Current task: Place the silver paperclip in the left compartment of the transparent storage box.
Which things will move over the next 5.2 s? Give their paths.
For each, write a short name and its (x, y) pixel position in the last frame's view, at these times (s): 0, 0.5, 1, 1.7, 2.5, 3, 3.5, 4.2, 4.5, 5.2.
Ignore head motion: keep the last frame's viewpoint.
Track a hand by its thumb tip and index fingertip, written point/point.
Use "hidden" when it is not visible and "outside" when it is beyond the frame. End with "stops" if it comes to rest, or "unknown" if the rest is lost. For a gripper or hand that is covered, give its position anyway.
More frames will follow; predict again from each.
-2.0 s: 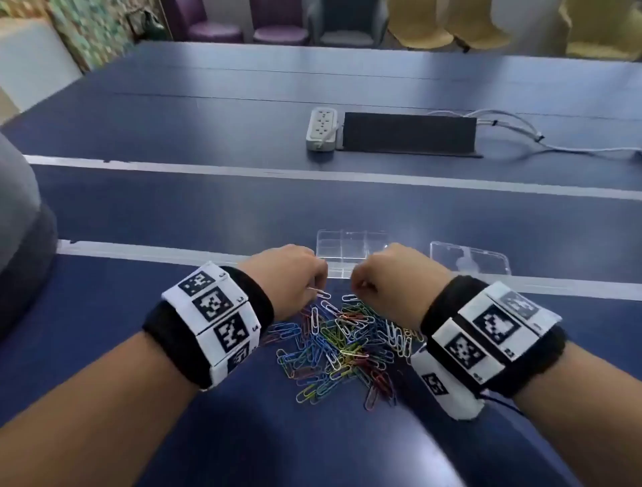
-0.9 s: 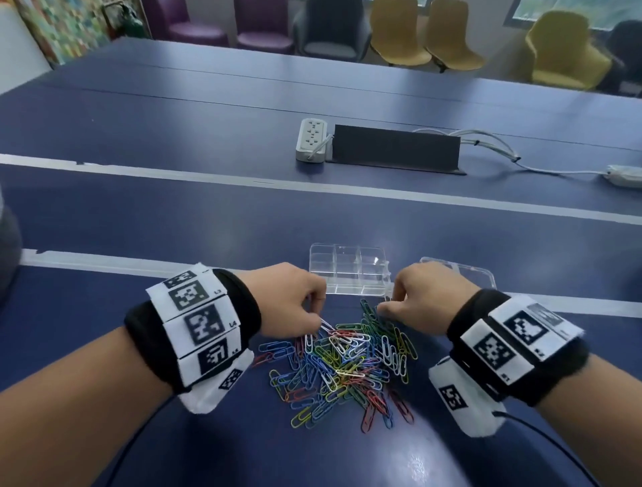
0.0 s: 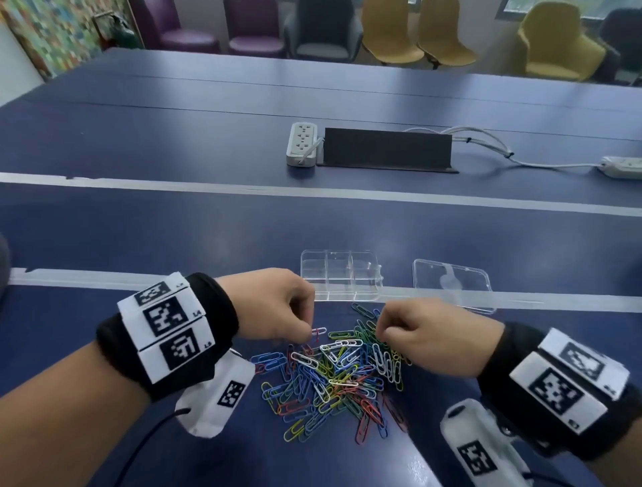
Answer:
silver paperclip: (318, 331) (309, 328) (293, 328) (305, 276) hidden hidden hidden hidden hidden hidden
left hand: (313, 331)/(309, 330) (300, 309)/(317, 334) (319, 366)/(296, 349) (319, 277)/(318, 277) (303, 258)/(328, 217) (333, 342)/(329, 335) (334, 344)/(337, 336) (316, 344)/(317, 339) (311, 333)/(313, 336) (325, 354)/(322, 353)
right hand: (378, 324)/(372, 338) (374, 349)/(374, 352) (374, 356)/(369, 347) (361, 294)/(345, 301) (327, 258)/(312, 252) (342, 341)/(334, 340) (346, 310)/(347, 318) (349, 314)/(351, 322) (358, 321)/(334, 328) (350, 331)/(360, 332)

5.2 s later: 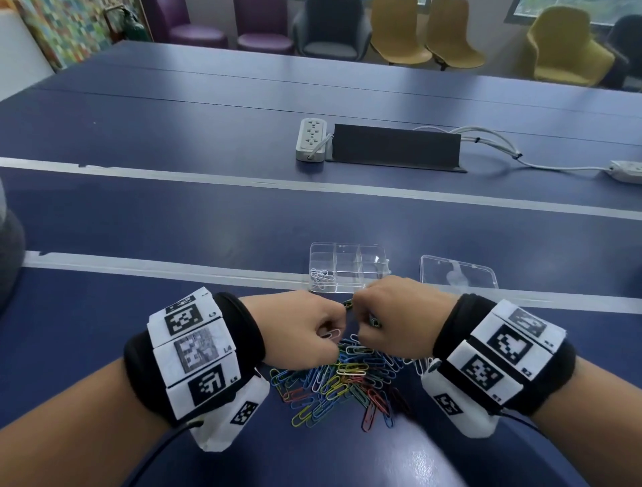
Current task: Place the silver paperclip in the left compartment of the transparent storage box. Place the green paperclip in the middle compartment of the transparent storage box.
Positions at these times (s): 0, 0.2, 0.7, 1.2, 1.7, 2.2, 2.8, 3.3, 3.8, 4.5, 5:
silver paperclip: (332, 333) (334, 339) (344, 343) (321, 326) (321, 324) (304, 309) (302, 294) (301, 282) hidden hidden hidden
silver paperclip: hidden hidden hidden (367, 330) (362, 331) (352, 309) (339, 324) (344, 318) hidden hidden hidden
left hand: (333, 342)/(331, 341) (356, 361)/(334, 343) (352, 347)/(347, 354) (336, 347)/(329, 345) (339, 340)/(330, 337) (320, 345)/(320, 334) (331, 338)/(324, 329) (317, 286)/(317, 288) (320, 264)/(339, 237) (290, 285)/(294, 293) (302, 288)/(321, 298)
right hand: (358, 322)/(367, 323) (362, 323)/(360, 330) (366, 336)/(381, 336) (367, 322)/(365, 310) (367, 327)/(368, 331) (360, 327)/(372, 322) (360, 323)/(353, 331) (343, 315)/(347, 309) (339, 269)/(347, 272) (351, 257)/(341, 259) (404, 366)/(404, 342)

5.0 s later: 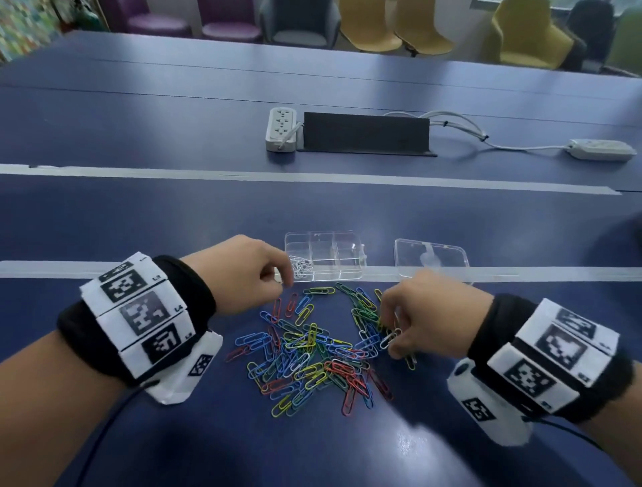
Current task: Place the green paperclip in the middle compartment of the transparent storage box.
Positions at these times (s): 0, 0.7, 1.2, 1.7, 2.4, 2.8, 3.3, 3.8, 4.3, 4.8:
silver paperclip: hidden hidden (385, 344) (385, 344) (385, 344) (385, 344) (385, 344) (382, 344) (394, 352) (366, 324)
silver paperclip: hidden hidden (417, 358) (421, 357) (425, 352) (416, 343) (413, 335) hidden hidden hidden
left hand: (276, 279)/(295, 288) (354, 326)/(358, 325) (383, 336)/(392, 339) (373, 313)/(374, 321) (374, 334)/(376, 337) (347, 291)/(342, 289) (302, 241)/(316, 246) (306, 258)/(326, 249) (317, 275)/(326, 268) (279, 283)/(281, 278)
right hand: (381, 348)/(381, 325) (374, 320)/(374, 326) (421, 322)/(396, 329) (409, 332)/(412, 336) (412, 347)/(394, 340) (406, 337)/(391, 336) (409, 338)/(390, 341) (382, 331)/(354, 337) (390, 349)/(369, 349) (370, 331)/(353, 332)

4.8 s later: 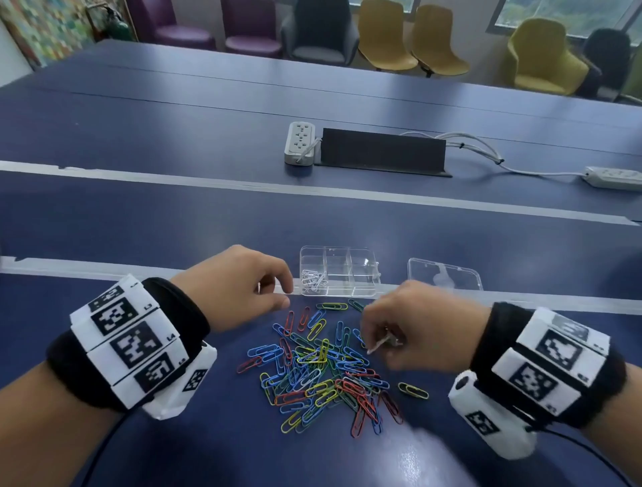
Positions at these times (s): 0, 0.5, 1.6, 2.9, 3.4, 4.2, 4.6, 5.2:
left hand: (294, 296)/(295, 292) (302, 321)/(301, 307) (304, 357)/(289, 353) (321, 342)/(316, 347) (310, 303)/(315, 311) (315, 263)/(316, 259) (303, 262)/(315, 263) (319, 319)/(335, 311)
right hand: (383, 352)/(365, 351) (310, 266)/(309, 269) (333, 348)/(318, 358) (377, 359)/(373, 359) (361, 368)/(348, 367) (326, 262)/(318, 266) (329, 265)/(314, 263) (356, 309)/(346, 307)

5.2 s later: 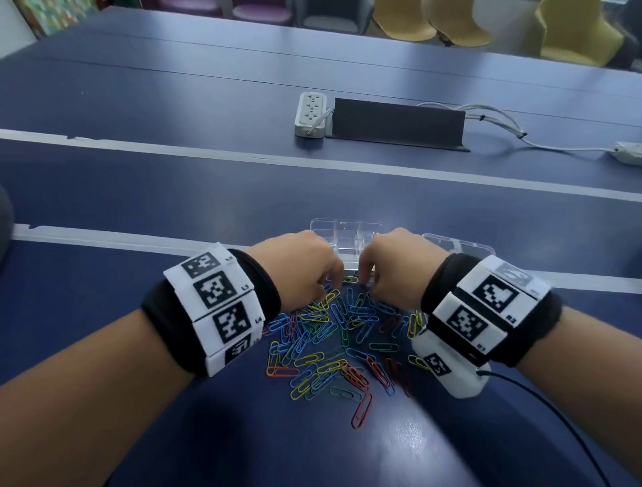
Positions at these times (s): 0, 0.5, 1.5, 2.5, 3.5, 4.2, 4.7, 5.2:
green paperclip: hidden hidden hidden hidden hidden (318, 245) (351, 233) (350, 254)
left hand: (330, 292)/(346, 284) (312, 283)/(318, 295) (332, 288)/(329, 284) (302, 294)/(306, 295) (317, 313)/(311, 305) (335, 257)/(331, 259) (347, 226)/(358, 227) (350, 238)/(362, 220)
right hand: (367, 282)/(357, 281) (376, 259)/(360, 278) (370, 281)/(369, 283) (357, 303)/(327, 309) (343, 341)/(332, 341) (359, 243)/(358, 249) (372, 231)/(365, 243) (366, 223)/(358, 222)

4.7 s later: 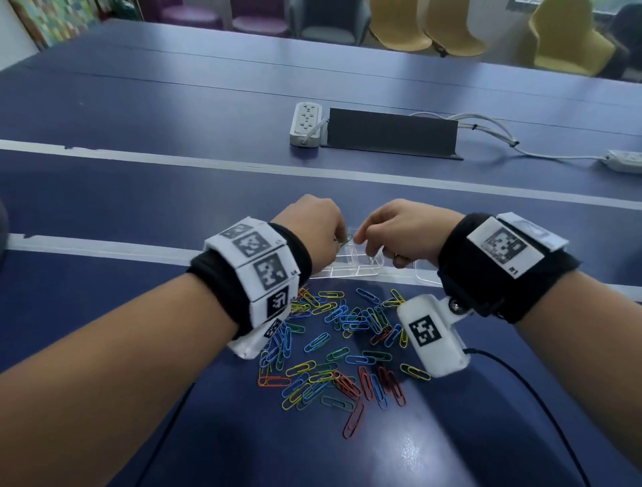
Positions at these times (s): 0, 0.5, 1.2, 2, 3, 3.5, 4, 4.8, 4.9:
green paperclip: (343, 242) (343, 262) stops
left hand: (340, 235)/(351, 235) (342, 247)/(355, 229) (301, 318)/(302, 314) (298, 306)/(312, 305) (308, 309)/(309, 315) (318, 327)/(316, 337) (318, 336)/(314, 334) (341, 304)/(363, 304) (341, 306)/(364, 308)
right hand: (364, 240)/(357, 252) (358, 232)/(351, 230) (329, 300)/(318, 313) (337, 319)/(330, 319) (335, 355)/(343, 351) (365, 318)/(351, 320) (382, 316)/(380, 315) (379, 261)/(361, 253) (371, 252)/(355, 255)

